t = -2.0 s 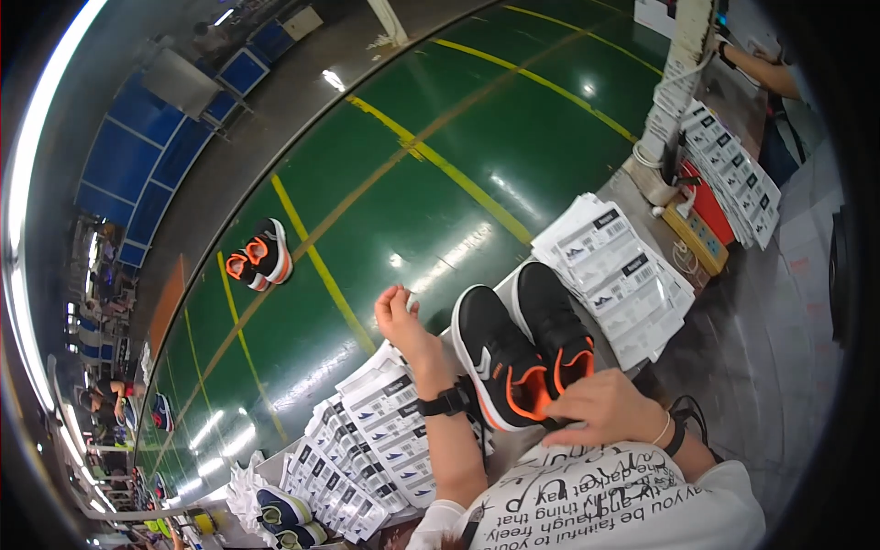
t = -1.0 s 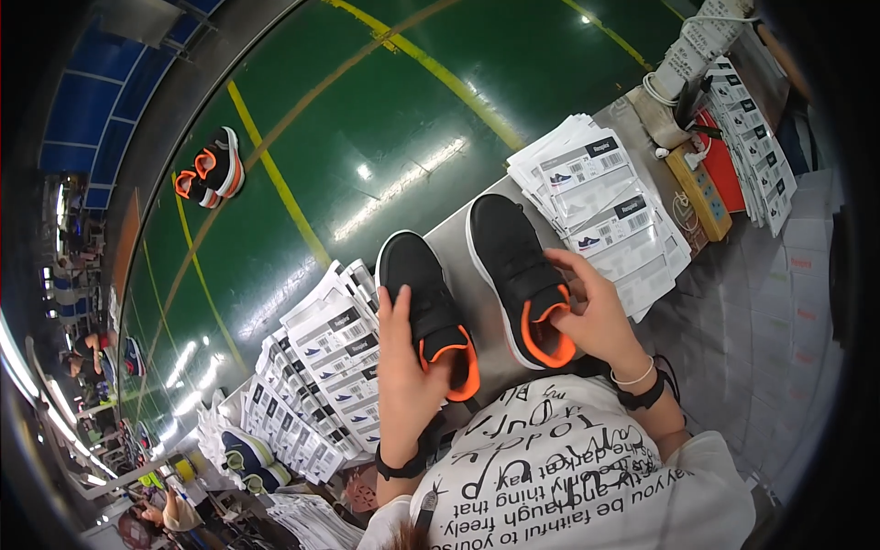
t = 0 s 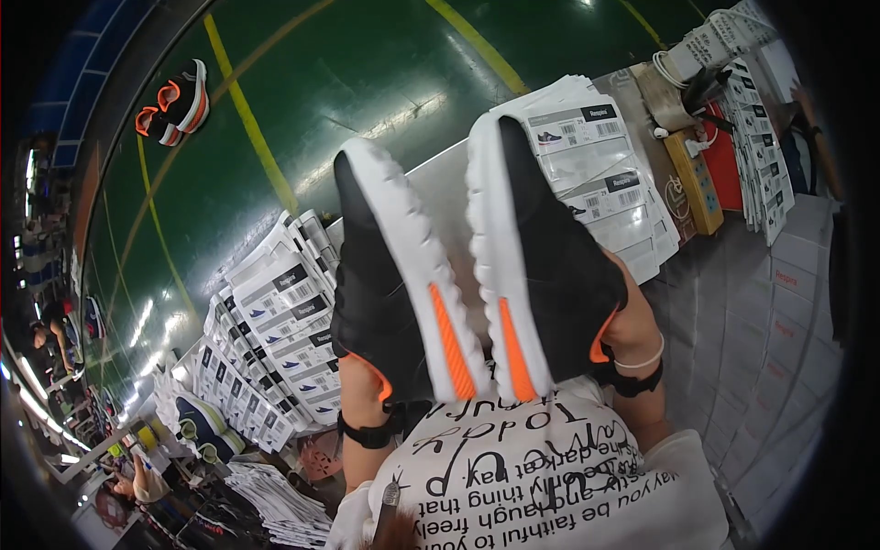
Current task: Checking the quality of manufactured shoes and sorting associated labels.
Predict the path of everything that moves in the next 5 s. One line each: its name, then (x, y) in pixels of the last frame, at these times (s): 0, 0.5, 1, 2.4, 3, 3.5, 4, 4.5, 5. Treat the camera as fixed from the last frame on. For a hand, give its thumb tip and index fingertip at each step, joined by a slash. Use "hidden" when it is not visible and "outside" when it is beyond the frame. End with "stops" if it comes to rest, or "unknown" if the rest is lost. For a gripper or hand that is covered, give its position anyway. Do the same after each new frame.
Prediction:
black and orange sneaker: (403, 275) (427, 282) (429, 333) (439, 309) (436, 308) (415, 293) (427, 283) (368, 196) (357, 76)
black and orange sneaker: (539, 261) (503, 262) (528, 310) (521, 261) (525, 264) (533, 244) (577, 250) (512, 163) (419, 40)
left hand: (396, 311)/(378, 263) (443, 339)/(420, 293) (426, 272)/(410, 254) (428, 369)/(390, 280) (428, 393)/(387, 286) (420, 420)/(366, 295) (435, 260)/(397, 198) (329, 193)/(326, 153) (357, 83)/(341, 39)
right hand: (555, 286)/(545, 227) (532, 313)/(529, 269) (492, 230)/(498, 219) (558, 295)/(545, 226) (550, 315)/(560, 265) (552, 346)/(581, 268) (555, 304)/(548, 240) (486, 163)/(462, 128) (571, 165)/(550, 135)

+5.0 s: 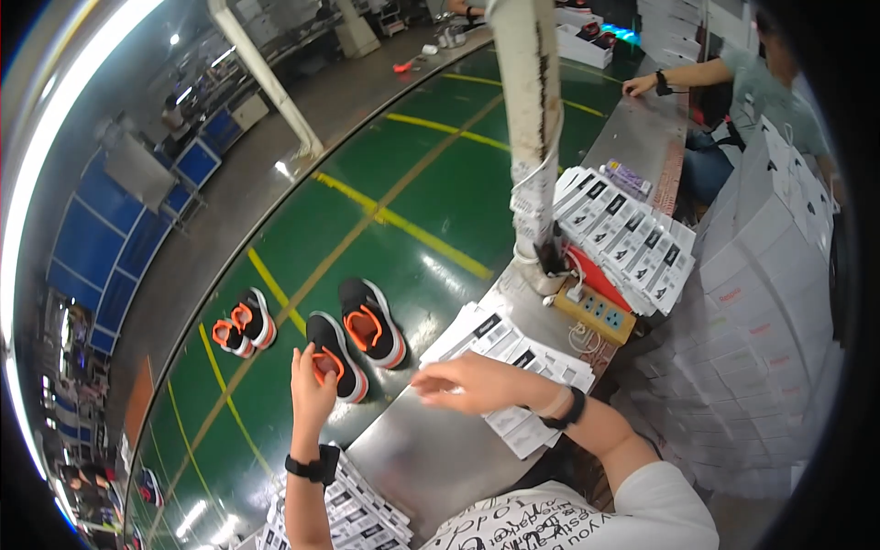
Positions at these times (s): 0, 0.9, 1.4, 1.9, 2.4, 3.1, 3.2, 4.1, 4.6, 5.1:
black and orange sneaker: (335, 357) (370, 321) stops
bunch of label sheets: (626, 238) (608, 221) (589, 172) (615, 232) (630, 202) (583, 187) (580, 186) (578, 186) (579, 181) (590, 176)
label sheet: hidden hidden hidden hidden hidden hidden hidden hidden (618, 267) (666, 300)
left hand: (330, 373)/(313, 347) (616, 252)/(616, 238) (580, 207)/(575, 233) (618, 252)/(615, 239) (607, 241)/(595, 245) (578, 222)/(567, 248) (580, 218)/(567, 246) (569, 232)/(565, 253) (565, 210)/(563, 233) (571, 209)/(567, 228)
right hand: (430, 400)/(422, 384) (681, 288)/(683, 281) (657, 302)/(673, 276) (676, 275)/(681, 276) (651, 306)/(657, 298) (631, 322)/(643, 296) (635, 320)/(641, 298) (680, 270)/(682, 263) (633, 308)/(634, 295) (712, 343)/(705, 333)

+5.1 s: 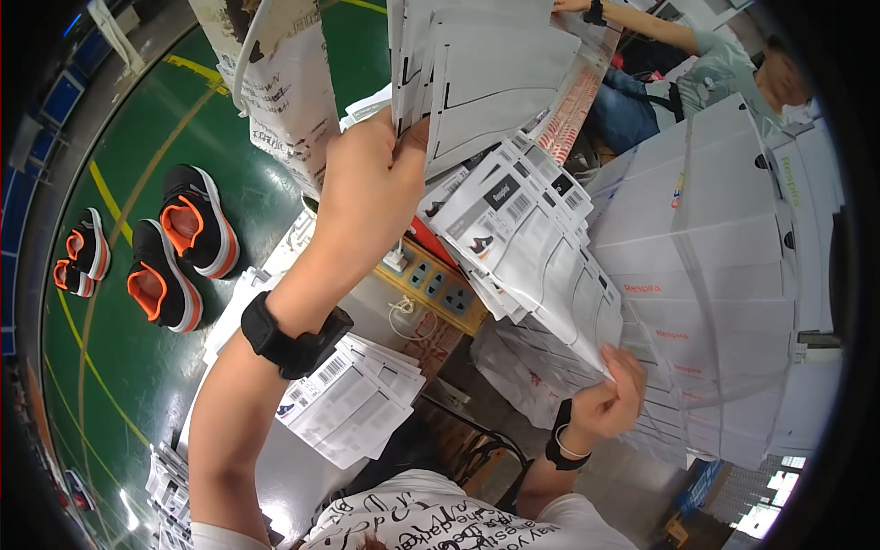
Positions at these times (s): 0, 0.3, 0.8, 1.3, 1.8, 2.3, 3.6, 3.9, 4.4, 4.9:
black and orange sneaker: (73, 278) (73, 278) (73, 278) (73, 278) (73, 278) (73, 278) (73, 278) (73, 278) (98, 250) (144, 336)
black and orange sneaker: (88, 245) (88, 245) (88, 245) (88, 245) (88, 245) (88, 245) (88, 245) (88, 245) (118, 212) (169, 295)
bunch of label sheets: (481, 76) (531, 205) (485, 210) stops
label sheet: (564, 289) (735, 313) (295, 415) (225, 445) (164, 452) (191, 471) (220, 427) (224, 427) (245, 422) (252, 416)
barcode shoe label: hidden hidden hidden (231, 380) (191, 418) (200, 404) (300, 88) (301, 80) stops
left hand: (421, 124)/(411, 156) (437, 248)/(444, 183) (273, 441)/(264, 409) (220, 473)/(203, 449) (232, 519)/(228, 521) (208, 486)/(193, 467) (203, 422)/(199, 405) (210, 418)/(210, 402) (232, 413)/(236, 407) (228, 410)/(228, 396)
right hand: (618, 373)/(612, 359) (708, 432)/(708, 412) (380, 502)/(369, 505) outside/(249, 527) (184, 534)/(176, 526) (176, 457)/(172, 447) (219, 146)/(224, 128) (122, 231)/(111, 185) (116, 256)/(116, 238) (134, 146)/(132, 114)

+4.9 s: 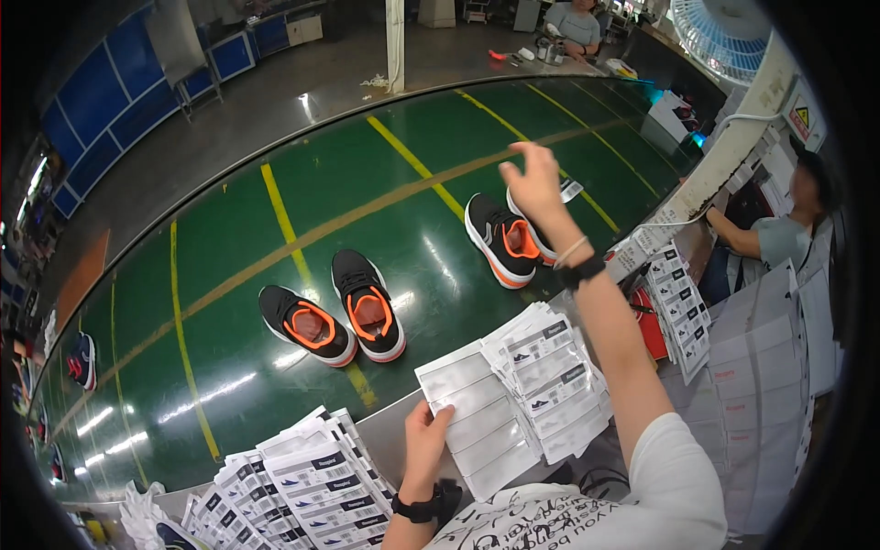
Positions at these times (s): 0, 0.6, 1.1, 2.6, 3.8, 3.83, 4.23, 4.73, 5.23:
black and orange sneaker: (307, 324) (307, 324) (307, 324) (307, 324) (307, 324) (307, 324) (307, 324) (325, 282) (388, 433)
black and orange sneaker: (367, 304) (367, 304) (367, 304) (367, 304) (367, 304) (367, 304) (367, 304) (400, 277) (463, 431)
label sheet: (477, 417) (478, 417) (494, 399) (592, 414) (660, 312) (661, 312) (670, 311) stops
left hand: (450, 407)/(450, 396) (453, 406)/(453, 396) (467, 425)/(489, 405) (603, 384)/(597, 364) (646, 303)/(641, 279) (651, 303)/(645, 278) (597, 331)/(595, 290) (434, 319)/(406, 298) (489, 502)/(469, 480)
right hand: (507, 166)/(515, 145) (564, 191)/(574, 188) (503, 443)/(497, 390) (679, 421)/(671, 416) (680, 287)/(681, 284) (682, 289)/(684, 283) (682, 379)/(692, 360) (608, 427)/(615, 423) (528, 498)/(523, 433)

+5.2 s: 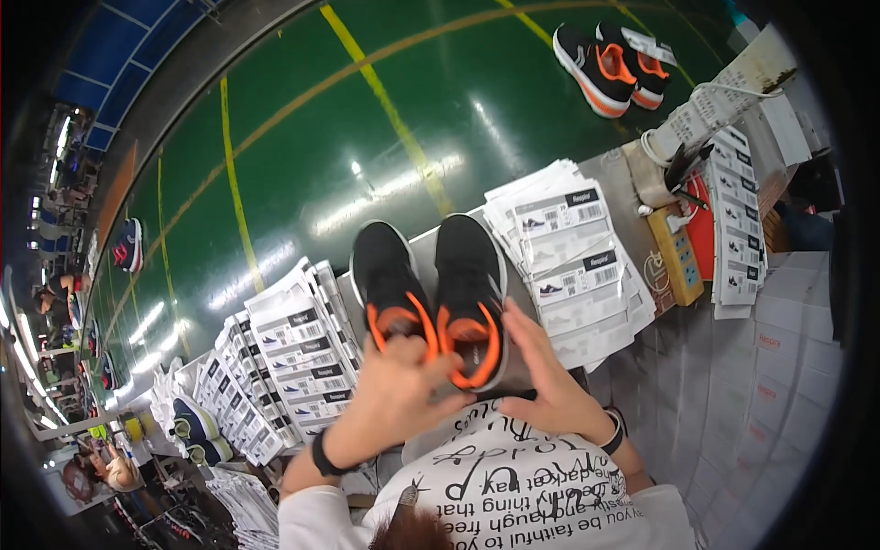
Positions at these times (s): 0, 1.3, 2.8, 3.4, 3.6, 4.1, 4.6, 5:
black and orange sneaker: (392, 291) (389, 361) (378, 339) (377, 328) (372, 271) (416, 136) (449, 123) (449, 123)
black and orange sneaker: (470, 300) (453, 333) (513, 275) (496, 301) (484, 237) (514, 88) stops
left hand: (465, 394)/(447, 359) (400, 299)/(399, 311) (369, 390)/(345, 319) (415, 312)/(395, 254) (361, 285)/(345, 235) (398, 155)/(383, 111) (730, 303)/(758, 268) (723, 305)/(747, 265)
right hand: (507, 402)/(522, 313) (445, 279)/(454, 286) (553, 304)/(554, 239) (487, 253)/(467, 215) (491, 226)/(466, 194) (574, 231)/(572, 203) (771, 301)/(778, 299) (764, 296)/(769, 293)

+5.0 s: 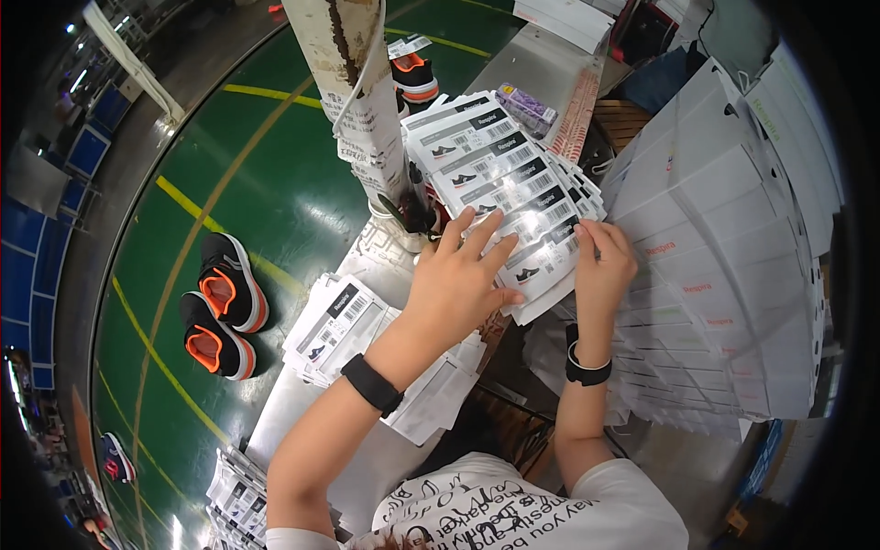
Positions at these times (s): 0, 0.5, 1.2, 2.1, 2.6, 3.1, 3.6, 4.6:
label sheet: (506, 192) (507, 191) (435, 246) stops
barcode shoe label: (547, 253) (563, 251) (290, 241) (251, 221) (274, 204) stops
right hand: (582, 231)/(586, 223) (620, 258)/(625, 257) (282, 264)/(307, 230) (217, 316)/(222, 295) (259, 372)/(260, 377) (261, 379)/(261, 383) stops

